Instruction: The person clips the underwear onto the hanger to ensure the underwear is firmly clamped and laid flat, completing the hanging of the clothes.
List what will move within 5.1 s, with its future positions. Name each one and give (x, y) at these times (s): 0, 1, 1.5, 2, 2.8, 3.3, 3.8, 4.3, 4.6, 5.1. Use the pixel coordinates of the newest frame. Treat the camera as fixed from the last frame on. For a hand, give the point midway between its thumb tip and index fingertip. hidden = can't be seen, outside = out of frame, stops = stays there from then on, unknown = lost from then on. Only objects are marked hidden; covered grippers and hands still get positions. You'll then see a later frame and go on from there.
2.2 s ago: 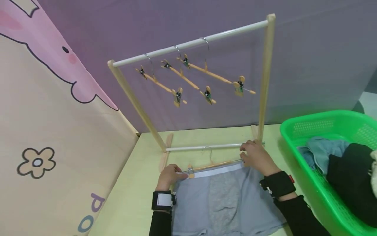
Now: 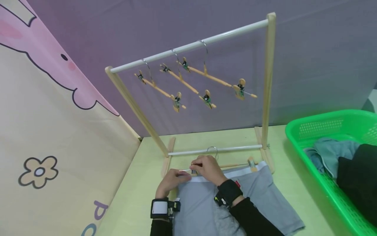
grey boxer briefs: (221, 208) (226, 209) (227, 208) (226, 207) (225, 208) (226, 208) (225, 208) (227, 206) (234, 202) (253, 169)
wooden clip hanger: (220, 167) (222, 168) (212, 168) (217, 168) (217, 169) (217, 170) (218, 172) (220, 169) (226, 160) (246, 130)
left hand: (192, 177) (193, 171) (190, 170) (190, 171) (175, 164) (153, 134) (155, 129) (156, 131) stops
right hand: (191, 167) (191, 166) (201, 154) (230, 160) (234, 169) (235, 169) (234, 171) (236, 169) (245, 161) (268, 139)

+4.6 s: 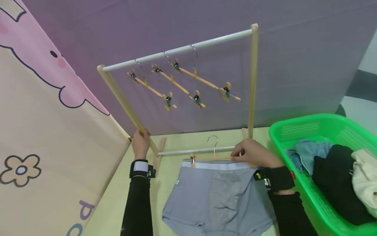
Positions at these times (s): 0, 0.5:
grey boxer briefs: (221, 198) (239, 166)
wooden clip hanger: (214, 159) (232, 130)
right hand: (232, 159) (252, 138)

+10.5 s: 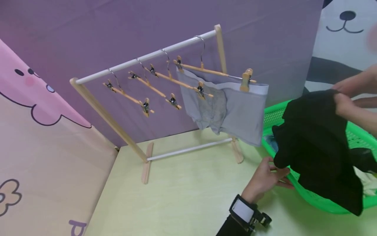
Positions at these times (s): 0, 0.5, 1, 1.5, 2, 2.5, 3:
black boxer briefs: hidden (284, 166) (257, 166) (237, 164) (234, 169) (236, 174) (234, 175)
left hand: (289, 166) (278, 172) (253, 168) (237, 168) (231, 163) (213, 162) (221, 154)

